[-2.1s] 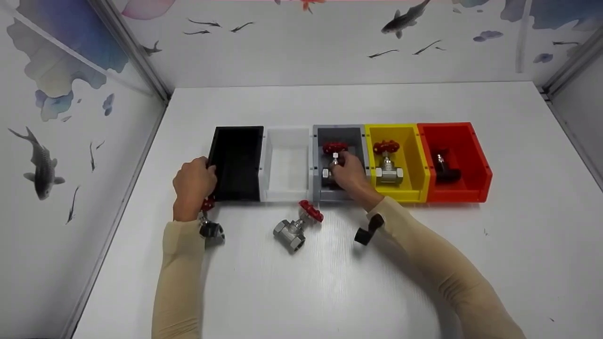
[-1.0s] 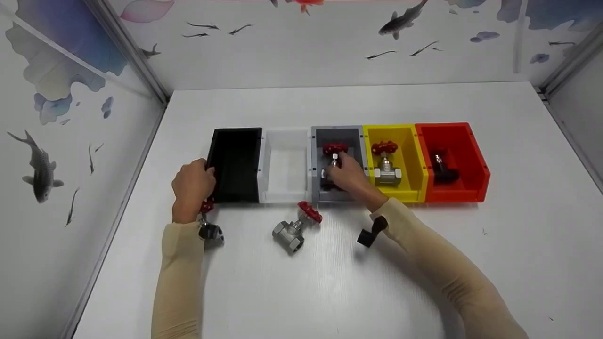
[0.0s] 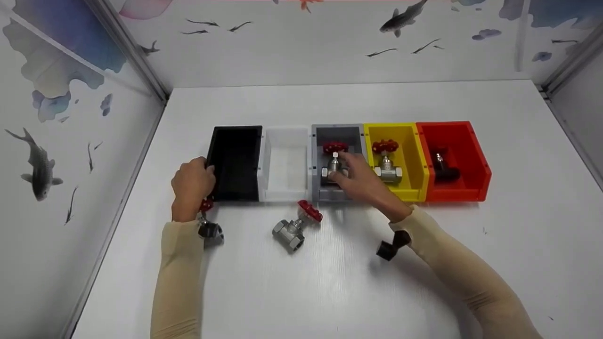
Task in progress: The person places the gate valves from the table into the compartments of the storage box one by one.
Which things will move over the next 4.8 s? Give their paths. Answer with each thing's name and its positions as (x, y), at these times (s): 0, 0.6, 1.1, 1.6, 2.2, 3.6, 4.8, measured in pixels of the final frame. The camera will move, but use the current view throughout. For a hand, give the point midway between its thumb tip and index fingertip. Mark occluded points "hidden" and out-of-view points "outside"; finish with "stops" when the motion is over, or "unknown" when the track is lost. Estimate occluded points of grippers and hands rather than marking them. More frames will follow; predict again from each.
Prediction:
left hand: (215, 167) (215, 166) (215, 167) (215, 166) (215, 166) (215, 166) (233, 177)
right hand: (339, 165) (378, 155) (427, 147) (480, 147) (495, 153) (482, 164) (481, 163)

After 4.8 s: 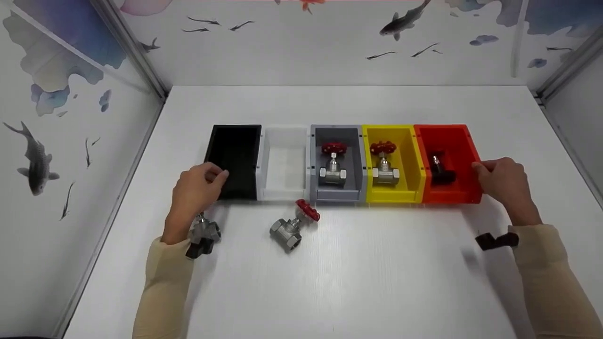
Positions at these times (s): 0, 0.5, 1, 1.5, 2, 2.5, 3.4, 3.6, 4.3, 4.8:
left hand: (231, 176) (251, 186) (268, 197) (280, 199) (290, 202) (296, 206) (301, 210) (303, 214) (307, 218) (301, 220)

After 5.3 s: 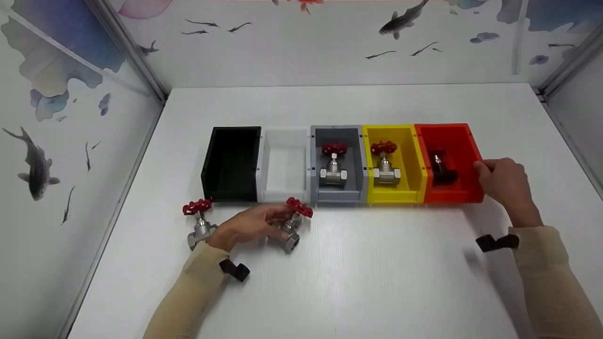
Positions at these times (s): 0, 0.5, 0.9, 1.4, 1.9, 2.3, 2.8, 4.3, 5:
steel gate valve with red handwheel: (290, 226) (290, 224) (288, 222) (289, 223) (287, 213) (285, 203) (284, 191) (289, 167) (290, 162)
left hand: (299, 226) (297, 224) (297, 221) (299, 222) (296, 213) (293, 200) (290, 187) (294, 162) (295, 157)

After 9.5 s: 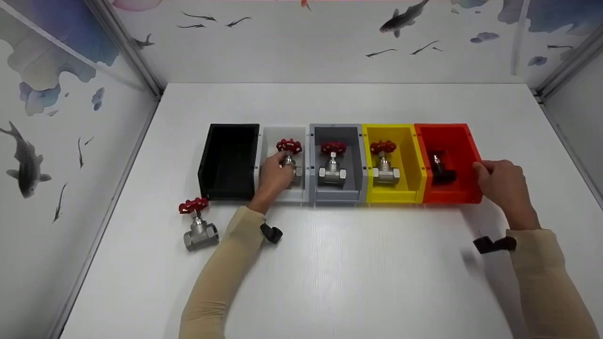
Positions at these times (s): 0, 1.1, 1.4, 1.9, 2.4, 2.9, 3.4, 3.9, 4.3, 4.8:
left hand: (297, 159) (295, 158) (294, 158) (293, 158) (293, 159) (292, 154) (296, 159) (286, 168) (265, 173) (220, 187)

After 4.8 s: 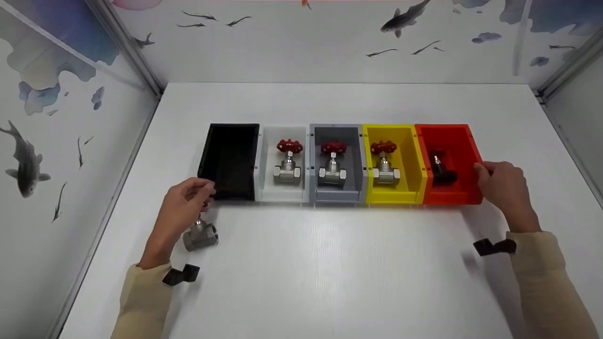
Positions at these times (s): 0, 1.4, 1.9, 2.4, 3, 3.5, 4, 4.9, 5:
left hand: (220, 187) (192, 212) (196, 214) (203, 216) stops

